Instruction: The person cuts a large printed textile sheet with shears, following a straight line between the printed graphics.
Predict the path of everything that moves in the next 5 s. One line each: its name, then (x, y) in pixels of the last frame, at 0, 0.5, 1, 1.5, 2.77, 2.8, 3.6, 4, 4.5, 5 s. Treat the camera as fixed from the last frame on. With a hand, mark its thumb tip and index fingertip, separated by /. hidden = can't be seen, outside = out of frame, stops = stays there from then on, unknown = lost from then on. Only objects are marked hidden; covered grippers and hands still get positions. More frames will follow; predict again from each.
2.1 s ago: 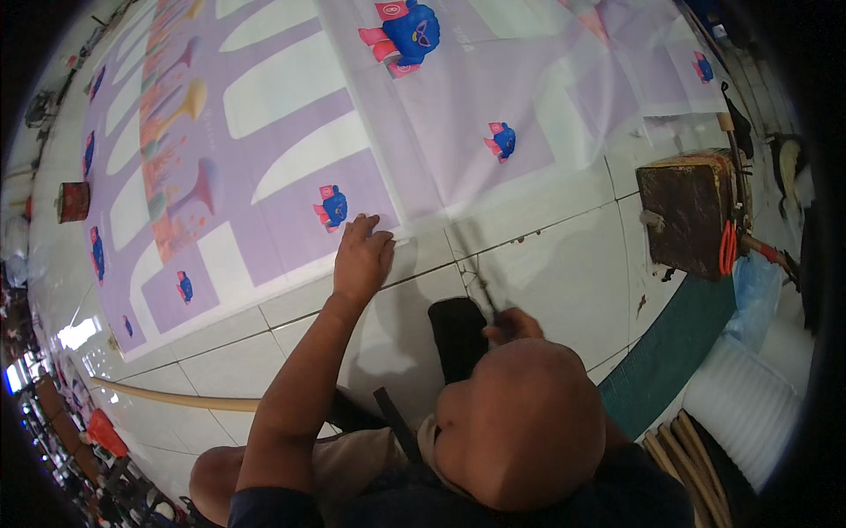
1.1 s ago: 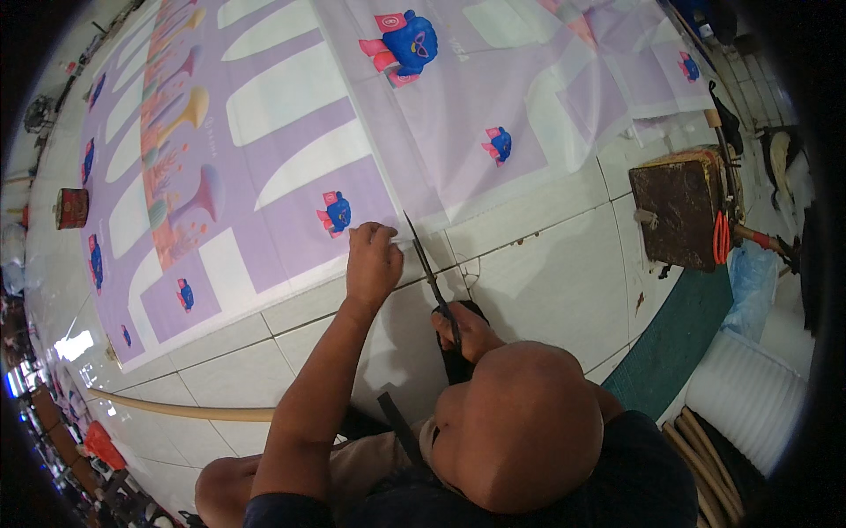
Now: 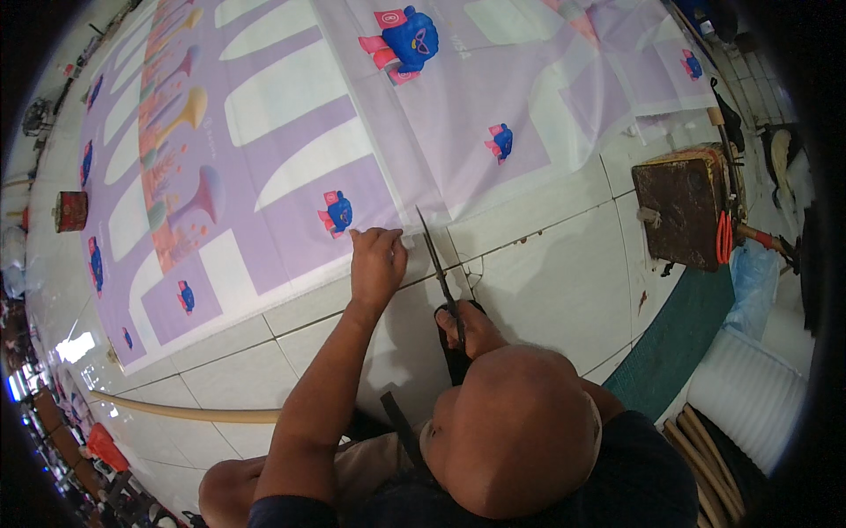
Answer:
large black shears: (440, 273) (445, 272) (446, 268) (433, 277) (425, 275) (424, 272) (417, 261) (409, 242) (411, 238) (406, 225)
left hand: (397, 245)/(399, 235) (397, 240)/(399, 235) (396, 243)/(397, 235) (403, 246)/(404, 238) (403, 248)/(405, 242) (402, 248)/(405, 243) (399, 250)/(402, 243) (402, 266)/(402, 248) (408, 275)/(403, 243) (412, 273)/(405, 238)
right hand: (439, 313)/(445, 323) (443, 312)/(453, 325) (440, 312)/(448, 322) (432, 322)/(444, 327) (423, 311)/(439, 320) (421, 308)/(437, 317) (412, 302)/(431, 312) (407, 284)/(427, 295) (406, 278)/(428, 289) (401, 260)/(421, 274)

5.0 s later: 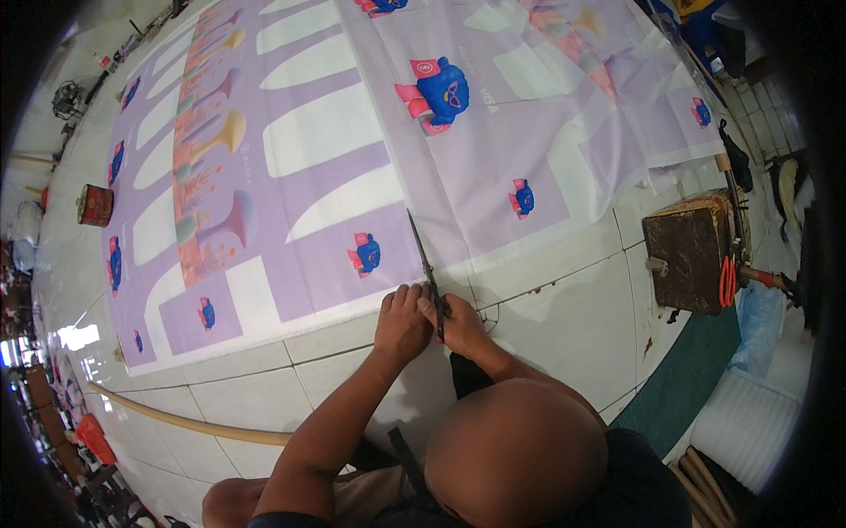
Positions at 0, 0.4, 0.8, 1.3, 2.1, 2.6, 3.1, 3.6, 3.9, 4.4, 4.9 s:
large black shears: (428, 271) (430, 269) (421, 248) (405, 198) (378, 113) (364, 81) (361, 71) (361, 71) (362, 74) (367, 83) (365, 86)
left hand: (430, 315)/(426, 283) (434, 319)/(429, 287) (438, 318)/(430, 286) (444, 321)/(432, 284) (446, 327)/(437, 290) (446, 330)/(440, 293) (450, 308)/(431, 276) (384, 131)/(352, 110) (386, 136)/(357, 114) (395, 153)/(363, 134) (394, 156)/(364, 140)
right hand: (422, 303)/(438, 317) (422, 300)/(438, 317) (415, 279)/(430, 301) (395, 224)/(417, 250) (365, 133)/(390, 154) (350, 95)/(372, 115) (348, 82)/(366, 104) (349, 86)/(368, 107) (353, 89)/(372, 110) (359, 105)/(375, 116) (358, 102)/(372, 111)

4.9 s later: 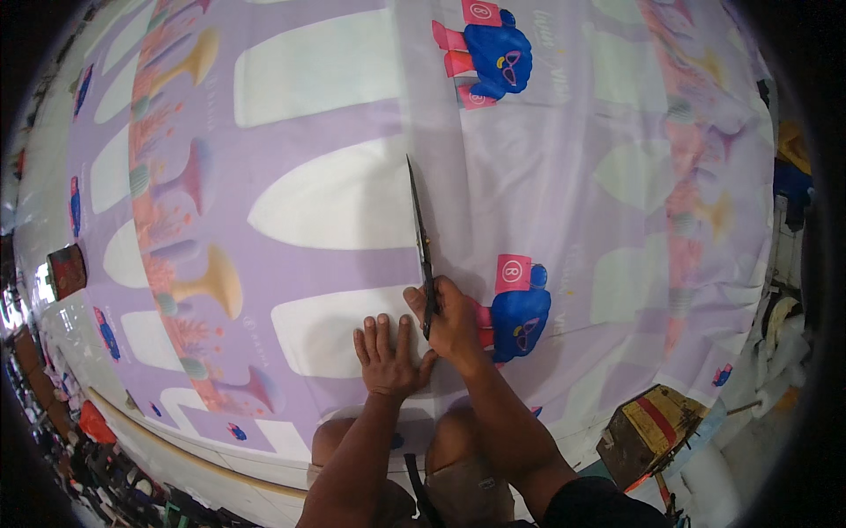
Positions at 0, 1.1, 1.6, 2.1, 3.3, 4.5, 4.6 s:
large black shears: (422, 240) (415, 138) (421, 167) (412, 118) (397, 15) outside outside
left hand: (435, 351)/(405, 320) (439, 355)/(409, 324) (438, 352)/(411, 322) (439, 352)/(412, 322) (441, 356)/(411, 325) (370, 55)/(347, 27) (372, 57)/(349, 29)
right hand: (409, 290)/(425, 302) (392, 180)/(418, 209) (403, 206)/(420, 239) (392, 155)/(415, 183) (375, 30)/(400, 66) (371, 4)/(391, 33) (373, 3)/(392, 33)

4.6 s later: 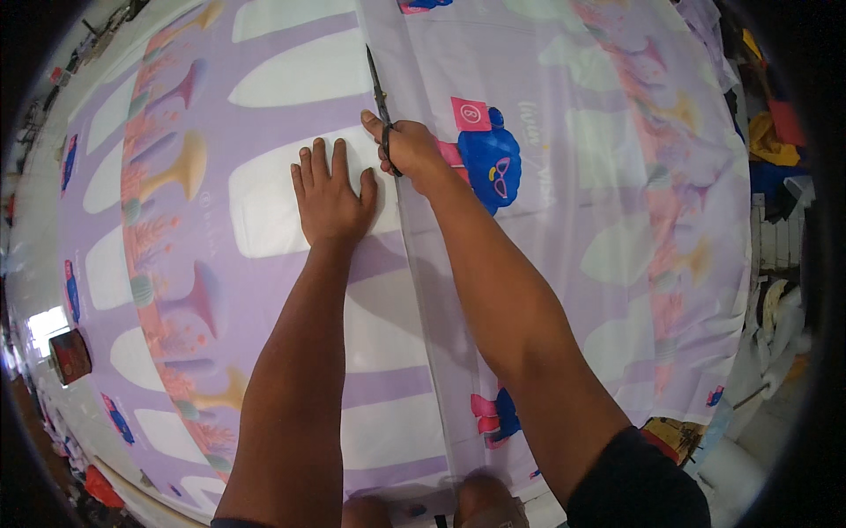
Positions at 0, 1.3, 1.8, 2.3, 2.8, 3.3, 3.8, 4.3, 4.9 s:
large black shears: (379, 96) (377, 53) (364, 28) outside outside outside (585, 260) (523, 321) (567, 312)
left hand: (366, 172)/(339, 141) (376, 191)/(346, 158) (375, 196)/(344, 162) (378, 205)/(348, 172) (382, 218)/(352, 185) (388, 213)/(359, 178) (381, 206)/(353, 173) (365, 184)/(338, 151) outside/(276, 524)
right hand: (362, 113)/(384, 145) (359, 71)/(376, 111) (349, 43)/(373, 73) outside/(360, 27) outside outside (545, 284)/(571, 265) (504, 344)/(540, 328) (541, 346)/(566, 335)

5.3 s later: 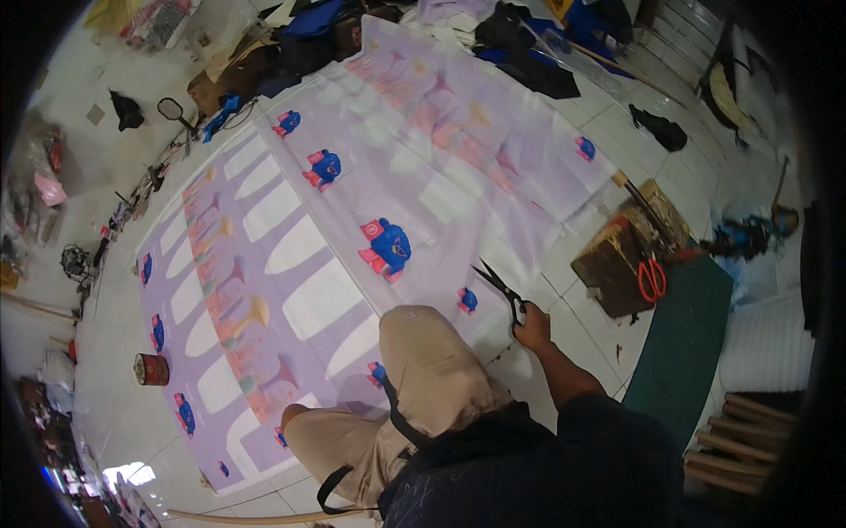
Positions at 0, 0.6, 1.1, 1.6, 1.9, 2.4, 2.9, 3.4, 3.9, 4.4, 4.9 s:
large black shears: (509, 293) (451, 258) (477, 249) (490, 377) (507, 404) (493, 399) (480, 393) stops
pale lilac printed fabric panel with large blue mascots: (430, 172) (430, 172) (498, 208) (483, 202) (485, 199) (488, 210) (488, 209) (487, 208) (482, 201) stops
left hand: (313, 512)/(311, 511) (396, 371)/(389, 372) (463, 365)/(450, 364) (456, 369)/(444, 366) (455, 372)/(454, 373) stops
right hand: (515, 320)/(521, 301) (463, 284)/(474, 266) (482, 283)/(494, 266) (502, 402)/(504, 399) (520, 426)/(524, 424) (506, 424)/(512, 425) (491, 417)/(496, 422) stops

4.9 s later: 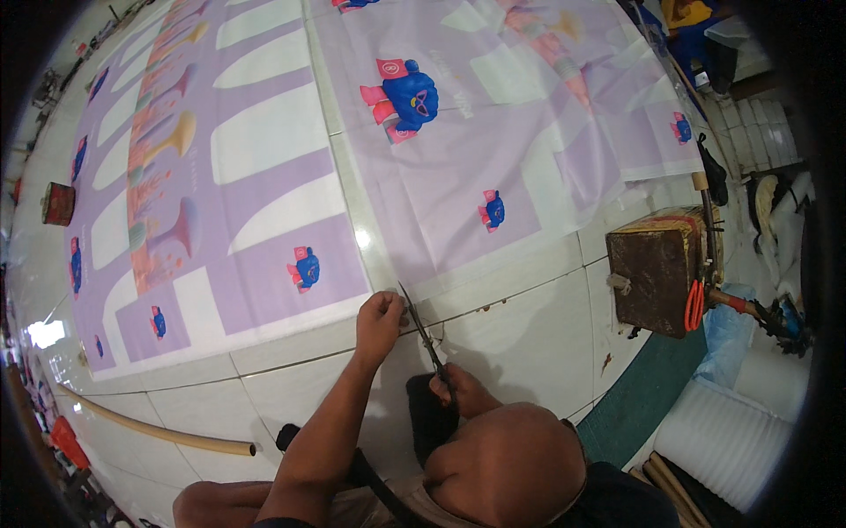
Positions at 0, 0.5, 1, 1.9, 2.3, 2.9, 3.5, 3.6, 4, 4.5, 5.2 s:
large black shears: (427, 342) (424, 338) (438, 339) (424, 336) (422, 335) (411, 308) (403, 292) (401, 286) (398, 279) (398, 269) (397, 256)
pale lilac printed fabric panel with large blue mascots: (516, 106) (501, 94) (500, 95) (515, 126) (515, 126) (519, 123) (517, 118) stops
right hand: (431, 382)/(436, 385) (434, 378)/(440, 381) (443, 374)/(447, 381) (427, 377)/(433, 382) (423, 380)/(434, 384) (410, 353)/(421, 359) (404, 336)/(418, 345) (400, 326)/(416, 338) (395, 318)/(411, 331) (394, 306)/(411, 318) (391, 296)/(407, 306)

